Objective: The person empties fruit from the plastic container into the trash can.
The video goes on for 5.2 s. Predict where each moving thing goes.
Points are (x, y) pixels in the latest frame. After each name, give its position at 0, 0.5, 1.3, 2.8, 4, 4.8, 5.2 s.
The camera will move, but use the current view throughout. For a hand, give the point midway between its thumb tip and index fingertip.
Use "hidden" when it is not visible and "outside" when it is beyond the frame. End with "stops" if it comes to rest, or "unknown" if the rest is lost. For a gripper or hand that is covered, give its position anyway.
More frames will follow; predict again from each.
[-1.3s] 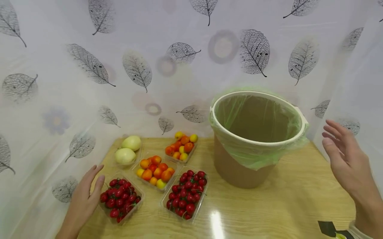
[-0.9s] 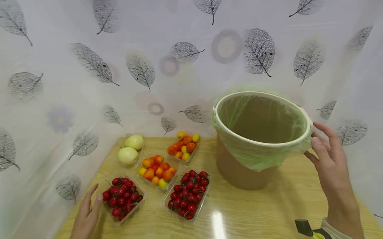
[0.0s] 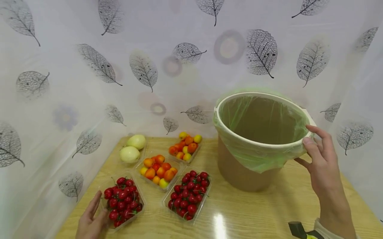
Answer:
clear plastic fruit container: (123, 202) (117, 200) (128, 175) (155, 135) (187, 89) (203, 86) (206, 89)
left hand: (103, 201) (94, 199) (106, 172) (136, 128) (171, 82) (197, 81) (204, 85)

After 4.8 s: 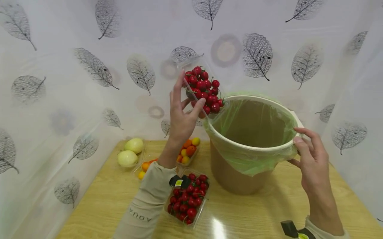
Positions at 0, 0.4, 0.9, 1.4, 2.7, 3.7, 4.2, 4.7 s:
clear plastic fruit container: (200, 90) (203, 92) (209, 94) (210, 93) (188, 95) (113, 150) (93, 179) (101, 198)
left hand: (194, 84) (202, 88) (209, 91) (213, 94) (189, 98) (96, 156) (74, 188) (79, 196)

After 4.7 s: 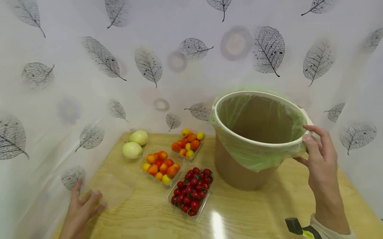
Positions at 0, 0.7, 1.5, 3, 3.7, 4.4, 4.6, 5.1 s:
clear plastic fruit container: (108, 189) (117, 188) stops
clear plastic fruit container: (191, 192) (191, 192) (191, 192) (199, 199) (193, 182) (183, 163) (180, 156) (174, 129)
left hand: (87, 186) (100, 181) (168, 190) (182, 197) (176, 187) (165, 165) (162, 157) (161, 131)

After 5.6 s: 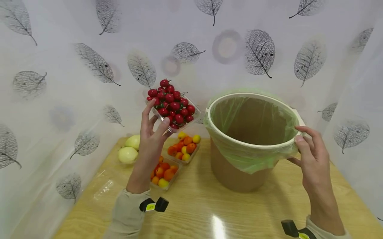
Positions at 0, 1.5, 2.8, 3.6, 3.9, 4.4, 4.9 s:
clear plastic fruit container: (173, 108) (196, 88) (207, 87) (200, 87) (173, 115) (175, 151) (196, 190)
left hand: (161, 109) (206, 95) (218, 99) (204, 103) (175, 123) (157, 156) (181, 187)

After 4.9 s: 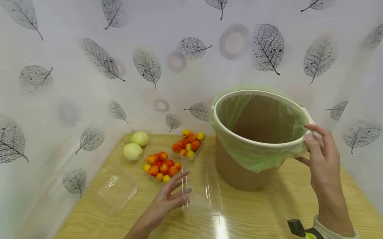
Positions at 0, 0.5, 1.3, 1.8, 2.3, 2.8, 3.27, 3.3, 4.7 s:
clear plastic fruit container: (201, 188) (205, 202) stops
clear plastic fruit container: (162, 168) (162, 168) (162, 168) (167, 169) (165, 172) (165, 169) (162, 160) (162, 159) (161, 121)
left hand: (186, 185) (190, 194) (153, 177) (149, 172) (146, 171) (146, 166) (148, 158) (147, 157) (141, 123)

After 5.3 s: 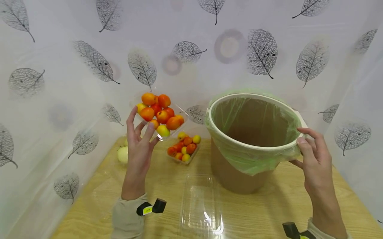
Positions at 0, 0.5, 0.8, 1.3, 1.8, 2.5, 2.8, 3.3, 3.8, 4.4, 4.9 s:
clear plastic fruit container: (160, 116) (162, 106) (165, 98) (176, 93) (185, 92) (190, 89) (192, 88) (197, 87) (200, 86) (202, 87) (208, 84)
left hand: (144, 116) (150, 106) (154, 98) (169, 92) (185, 91) (196, 93) (199, 92) (203, 93) (208, 94) (207, 97) (218, 98)

